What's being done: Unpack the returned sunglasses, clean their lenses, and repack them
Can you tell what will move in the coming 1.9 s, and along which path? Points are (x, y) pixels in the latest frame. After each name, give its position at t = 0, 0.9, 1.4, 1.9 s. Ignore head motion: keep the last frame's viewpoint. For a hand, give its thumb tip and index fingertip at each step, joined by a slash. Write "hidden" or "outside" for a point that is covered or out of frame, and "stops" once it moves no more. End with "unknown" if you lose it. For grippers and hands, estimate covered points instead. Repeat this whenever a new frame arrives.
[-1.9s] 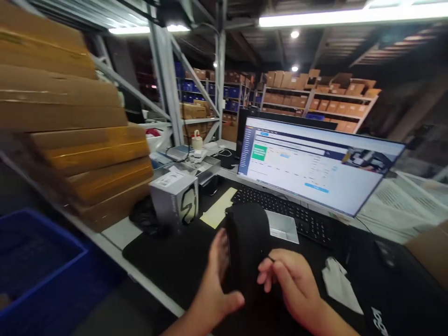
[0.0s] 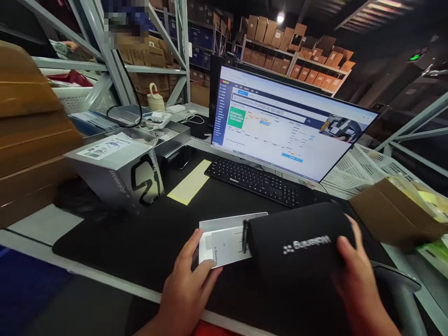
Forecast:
black zippered sunglasses case: (298, 245) (240, 237) (244, 238) hidden
white open box tray: (233, 240) (240, 242) (244, 243) hidden
grey box sleeve with sunglasses picture: (122, 174) (122, 174) (98, 159) (212, 189)
left hand: (212, 264)/(213, 268) (201, 250)/(201, 232) (123, 166)/(52, 142) (192, 178)/(197, 182)
right hand: (321, 229)/(321, 209) (273, 238)/(275, 220) (263, 258)/(273, 216) unknown

